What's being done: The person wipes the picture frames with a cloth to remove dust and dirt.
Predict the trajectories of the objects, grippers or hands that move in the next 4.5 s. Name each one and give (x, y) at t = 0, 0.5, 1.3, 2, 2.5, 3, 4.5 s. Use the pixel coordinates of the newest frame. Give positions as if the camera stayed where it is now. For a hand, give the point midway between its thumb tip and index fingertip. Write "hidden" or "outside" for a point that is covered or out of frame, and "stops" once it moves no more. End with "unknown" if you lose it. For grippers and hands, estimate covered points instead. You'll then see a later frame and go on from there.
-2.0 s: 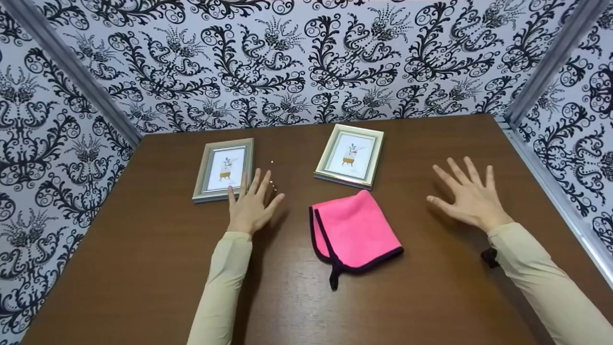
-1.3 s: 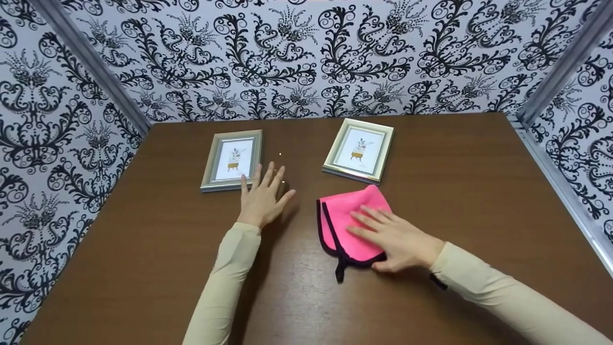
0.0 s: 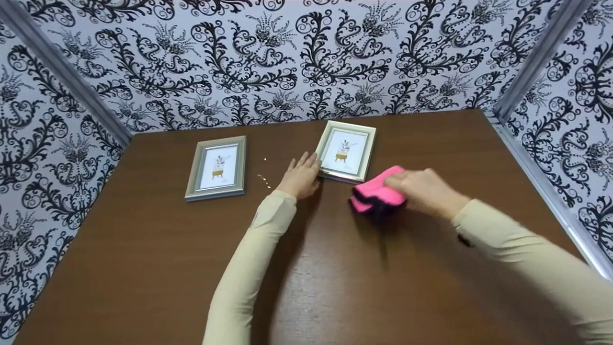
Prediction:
pink cloth with black trim: (379, 192) (414, 166) (408, 151) (364, 150) (352, 155) (323, 157) (355, 153)
light gold picture frame: (344, 151) (346, 158) (353, 180) (354, 197) stops
left hand: (321, 176) (326, 185) (337, 211) (338, 228) (336, 231) (334, 237) (341, 231)
right hand: (395, 197) (434, 172) (429, 151) (380, 154) (361, 167) (330, 167) (365, 166)

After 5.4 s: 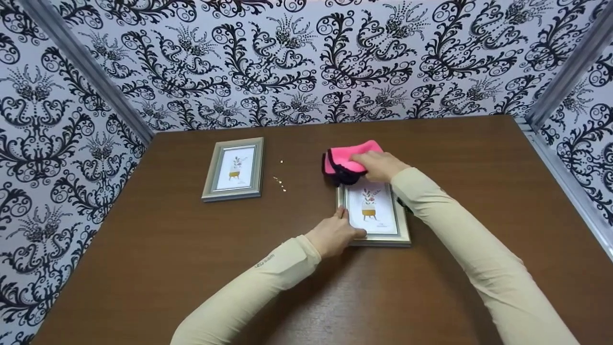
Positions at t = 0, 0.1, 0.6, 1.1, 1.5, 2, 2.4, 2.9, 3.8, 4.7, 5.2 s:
pink cloth with black trim: (349, 161) (355, 159) (390, 159) (357, 170) (348, 170) (365, 170) (385, 164) (348, 168) (400, 157) (408, 203) (410, 206)
right hand: (360, 173) (368, 173) (400, 175) (358, 194) (355, 190) (385, 190) (388, 189) (357, 190) (399, 172) (406, 214) (411, 206)

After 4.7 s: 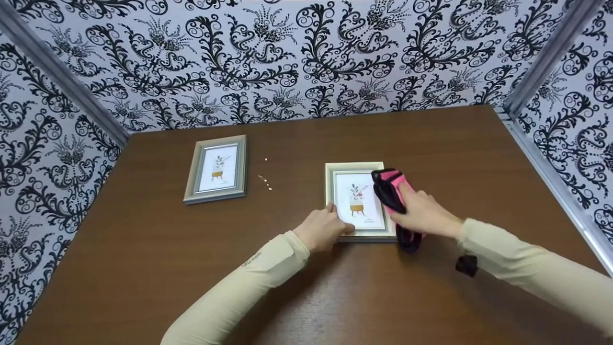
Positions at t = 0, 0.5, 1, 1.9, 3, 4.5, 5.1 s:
pink cloth with black trim: (395, 196) (397, 200) (391, 170) (396, 196) (384, 194) (382, 199) (383, 163)
light gold picture frame: (359, 201) (359, 201) (359, 200) (359, 201) (352, 193) (350, 192) (359, 201)
right hand: (393, 207) (398, 199) (393, 169) (395, 209) (398, 214) (394, 218) (382, 180)

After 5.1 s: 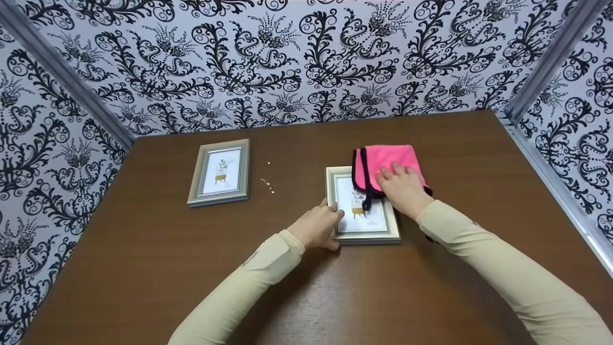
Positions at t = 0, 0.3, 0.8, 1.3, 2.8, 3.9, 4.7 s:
pink cloth with black trim: (385, 167) (386, 165) (365, 169) (352, 171) (346, 179) (387, 189) (355, 192)
light gold picture frame: (361, 205) (361, 205) (360, 208) (361, 209) (364, 220) (343, 200) (361, 204)
right hand: (383, 184) (380, 187) (353, 194) (349, 193) (348, 205) (377, 214) (357, 218)

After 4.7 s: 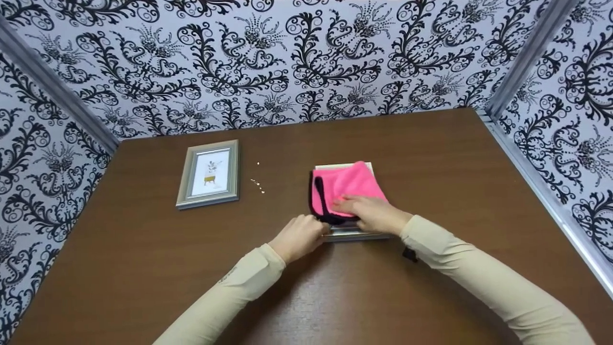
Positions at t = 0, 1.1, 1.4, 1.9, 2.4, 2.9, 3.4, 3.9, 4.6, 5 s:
pink cloth with black trim: (345, 190) (365, 200) (365, 200) (362, 198) (348, 200) (383, 203) (353, 212) (351, 214) (398, 218) (357, 237)
light gold picture frame: (351, 201) (339, 188) (339, 187) (344, 185) (351, 186) (341, 196) (350, 186) (351, 186) (354, 196) (356, 195)
left hand: (324, 240) (327, 230) (322, 192) (319, 184) (322, 180) (319, 182) (318, 184) (319, 184) (327, 190) (327, 192)
right hand: (347, 215) (360, 225) (358, 226) (354, 226) (352, 229) (375, 227) (345, 237) (356, 238) (400, 239) (361, 264)

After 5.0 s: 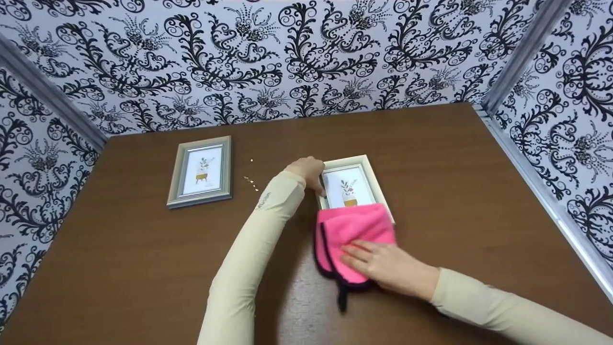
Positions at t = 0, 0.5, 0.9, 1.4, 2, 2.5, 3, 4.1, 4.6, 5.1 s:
pink cloth with black trim: (352, 236) (348, 235) (391, 227) (383, 228) (338, 239) (335, 217) (330, 195) (330, 194) (336, 215) (337, 203)
left hand: (322, 189) (327, 185) (327, 185) (328, 182) (328, 184) (330, 181) (327, 173) (325, 178) stops
right hand: (357, 263) (358, 257) (396, 249) (388, 251) (341, 262) (337, 239) (326, 218) (332, 212) (331, 243) (312, 229)

